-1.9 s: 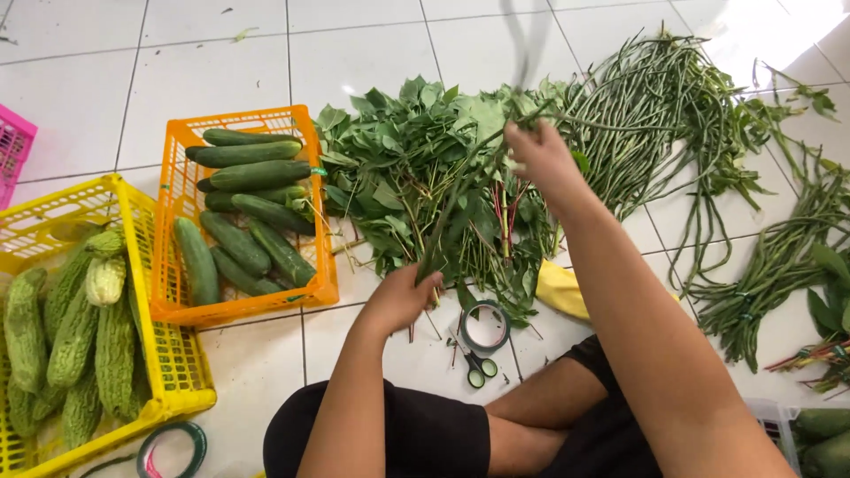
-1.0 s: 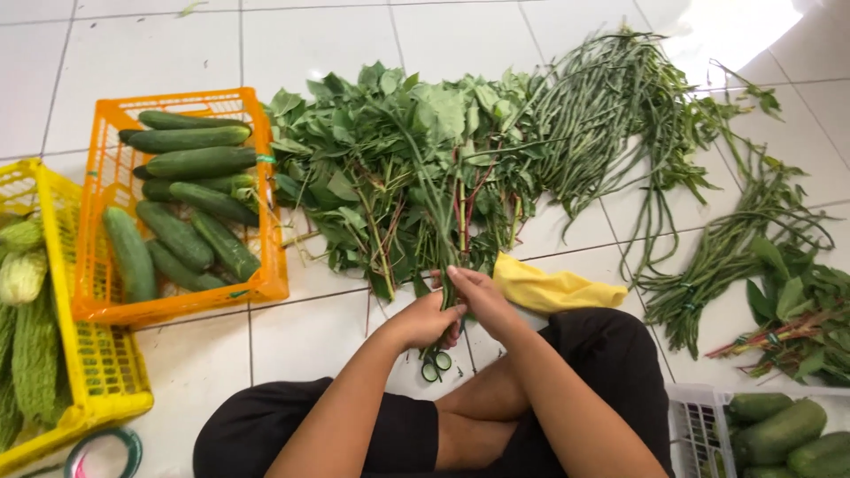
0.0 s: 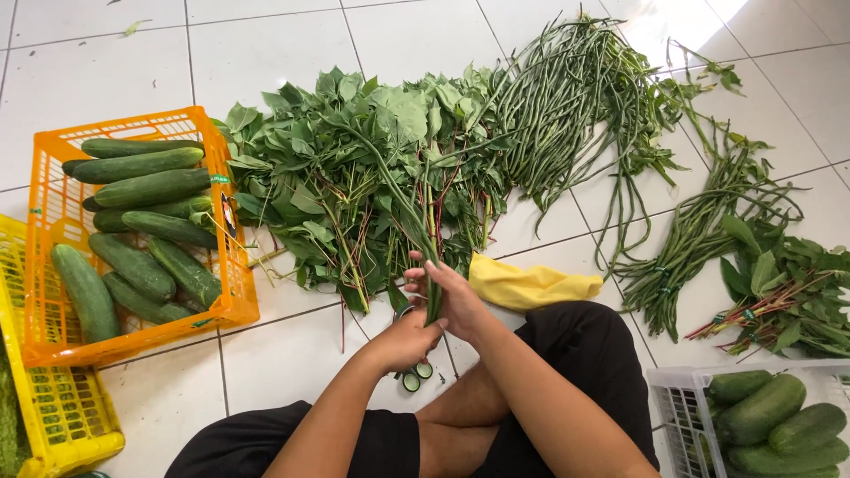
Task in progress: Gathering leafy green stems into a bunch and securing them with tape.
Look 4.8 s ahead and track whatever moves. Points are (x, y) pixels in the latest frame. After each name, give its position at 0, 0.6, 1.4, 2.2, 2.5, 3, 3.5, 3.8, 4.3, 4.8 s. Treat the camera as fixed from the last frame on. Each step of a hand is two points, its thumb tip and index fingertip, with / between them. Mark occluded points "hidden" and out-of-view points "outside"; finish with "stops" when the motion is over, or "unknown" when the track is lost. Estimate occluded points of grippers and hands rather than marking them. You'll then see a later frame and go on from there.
bunch of long green beans: (422, 239) (505, 282) (505, 277) (376, 209) (384, 213) (382, 217) (379, 219) (379, 218) (379, 215) (377, 208)
roll of green tape: (409, 316) (409, 316) (409, 316) (409, 316) (409, 316) (413, 324) (411, 324) (415, 328) (405, 303) (405, 276)
left hand: (443, 323)/(438, 340) (474, 383)/(436, 414) (448, 364)/(429, 376) (377, 287)/(370, 285) (371, 276)/(353, 266) (374, 279)/(350, 269) (374, 280)/(350, 270) (371, 281)/(351, 270) (375, 274)/(371, 276) (385, 267)/(383, 261)
right hand: (428, 261)/(412, 252) (529, 203)/(515, 190) (563, 207)/(544, 198) (415, 184)/(435, 172) (436, 292)/(444, 284) (425, 309)/(445, 319) (426, 323)/(451, 322) (431, 317)/(448, 315) (400, 311)/(404, 306) (405, 298)/(405, 280)

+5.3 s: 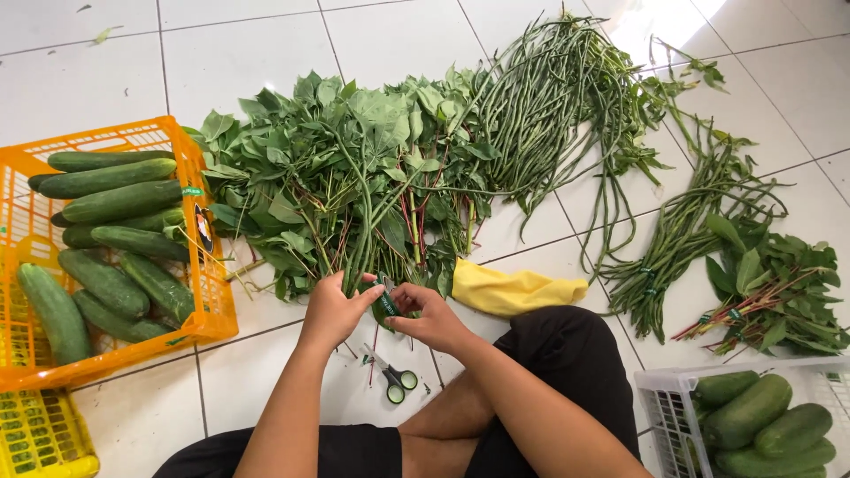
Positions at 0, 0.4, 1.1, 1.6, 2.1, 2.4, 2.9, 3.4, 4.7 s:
bunch of long green beans: (367, 223) (366, 226) (386, 234) (389, 238) (388, 239) (388, 239) (390, 237) (382, 236) (380, 228)
roll of green tape: (384, 304) (385, 307) (393, 312) (394, 313) (391, 313) (392, 313) (390, 315) stops
left hand: (378, 293)/(373, 283) (372, 295)/(370, 292) (381, 300)/(381, 300) (383, 300)/(366, 288) (384, 300)/(365, 286) (380, 300)/(363, 285) (379, 299)/(365, 283) (372, 302)/(360, 285) (370, 288)/(349, 269)
right hand: (386, 323)/(389, 310) (387, 310)/(386, 310) (394, 310)/(383, 290) (392, 312)/(382, 298) (390, 309)/(384, 298) (387, 309)/(381, 299) (387, 307)/(383, 301) (386, 310)/(386, 308) (392, 310)/(389, 312)

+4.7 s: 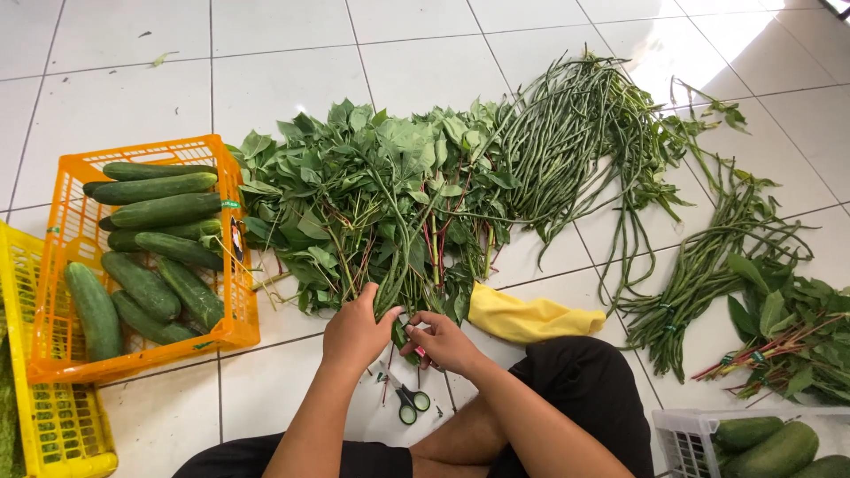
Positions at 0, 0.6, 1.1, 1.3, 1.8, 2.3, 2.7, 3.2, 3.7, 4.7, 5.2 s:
bunch of long green beans: (404, 250) (396, 253) (414, 237) (454, 226) (541, 296) (401, 148) (367, 229) (365, 218) (387, 235) (411, 249) (399, 249)
roll of green tape: (412, 340) (411, 341) (421, 338) (426, 349) (422, 343) (417, 335) (415, 332) (413, 329) (410, 329) (417, 326) (419, 323)
left hand: (392, 308)/(372, 289) (390, 315)/(367, 303) (420, 295)/(409, 307) (457, 265)/(447, 283) (509, 307)/(500, 320) (397, 213)/(363, 190) (352, 288)/(337, 278) (352, 273)/(341, 240) (385, 301)/(384, 258) (412, 284)/(397, 293) (389, 288)/(378, 279)
right hand: (412, 330)/(409, 332) (408, 334)/(406, 335) (420, 318)/(409, 319) (416, 325)/(407, 317) (416, 311)/(411, 308) (414, 302)/(408, 306) (408, 305)/(404, 309) (406, 307)/(402, 309) (401, 307)/(396, 310) (406, 304)/(404, 306) (412, 299)/(406, 306)

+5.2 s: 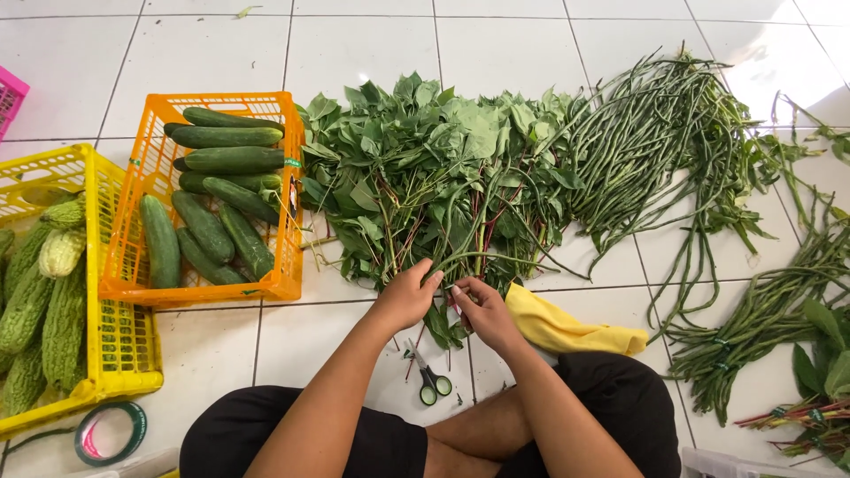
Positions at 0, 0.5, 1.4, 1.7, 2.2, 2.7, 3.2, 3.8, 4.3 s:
left hand: (438, 274)/(427, 263) (440, 280)/(442, 268) (438, 281)/(423, 269) (439, 288)/(433, 273) (440, 285)/(445, 264) (440, 289)/(442, 267) (441, 281)/(443, 276) (439, 276)/(443, 264) (445, 282)/(438, 276)

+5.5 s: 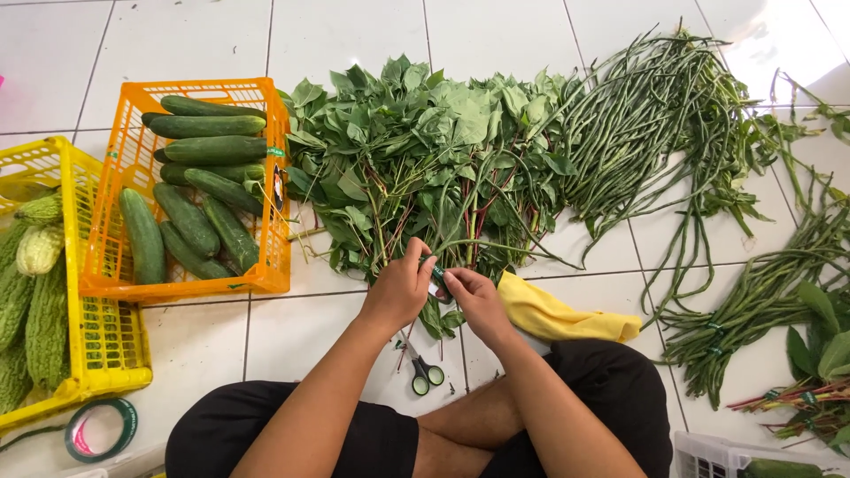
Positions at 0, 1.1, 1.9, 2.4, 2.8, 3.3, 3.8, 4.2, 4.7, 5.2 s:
bunch of long green beans: (454, 234) (463, 230) (474, 228) (485, 226) (478, 229) (469, 227) (444, 215) (438, 209) (443, 225) (440, 216)
roll of green tape: (433, 279) (422, 259) (446, 264) (476, 268) (469, 281) (468, 280) (444, 284) (437, 286) (411, 295) (415, 284)
left hand: (430, 256)/(427, 257) (438, 261)/(431, 268) (450, 306)/(444, 289) (456, 302)/(446, 289) (443, 283)/(440, 302) (432, 274)/(440, 280) (425, 252)/(426, 257) (419, 245)/(407, 238) (412, 268)/(406, 256) (408, 258)/(400, 248)
right hand: (447, 276)/(435, 276) (455, 272)/(444, 271) (451, 274)/(468, 253) (482, 272)/(474, 265) (475, 284)/(467, 283) (484, 290)/(476, 269) (450, 303)/(456, 298) (444, 304)/(449, 303) (423, 381)/(435, 358) (448, 387)/(444, 369)

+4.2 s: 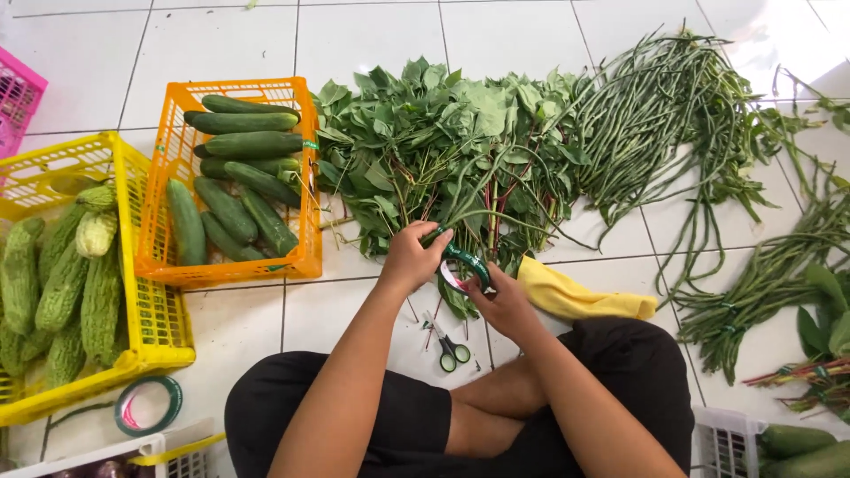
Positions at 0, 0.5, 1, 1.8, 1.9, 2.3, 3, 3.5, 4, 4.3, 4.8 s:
bunch of long green beans: (466, 199) (473, 212) (469, 205) (500, 228) (499, 230) (500, 235) (482, 223) (484, 215) stops
roll of green tape: (465, 271) (445, 277) (446, 268) (462, 287) (462, 288) (465, 297) (472, 287) (470, 281) stops
black and green scissors: (448, 347) (446, 350) (461, 359) (507, 280) (506, 280) (503, 280) (506, 269) (515, 306) (515, 306) (515, 306) hidden
left hand: (451, 232)/(436, 227) (446, 251)/(438, 242) (441, 243)/(431, 236) (467, 269)/(467, 260) (470, 273)/(469, 262) (471, 280)/(471, 269) (463, 248)/(471, 256) (465, 243)/(468, 250) (466, 247)/(466, 252) stops
right hand: (472, 288)/(477, 286) (450, 364)/(461, 343) (476, 366)/(472, 351) (520, 299)/(507, 272) (519, 298)/(506, 274) (516, 295)/(502, 270) (522, 288)/(513, 270) (497, 279)/(494, 258) (474, 277)/(475, 262) (475, 275)/(477, 270) (480, 276)/(479, 271)

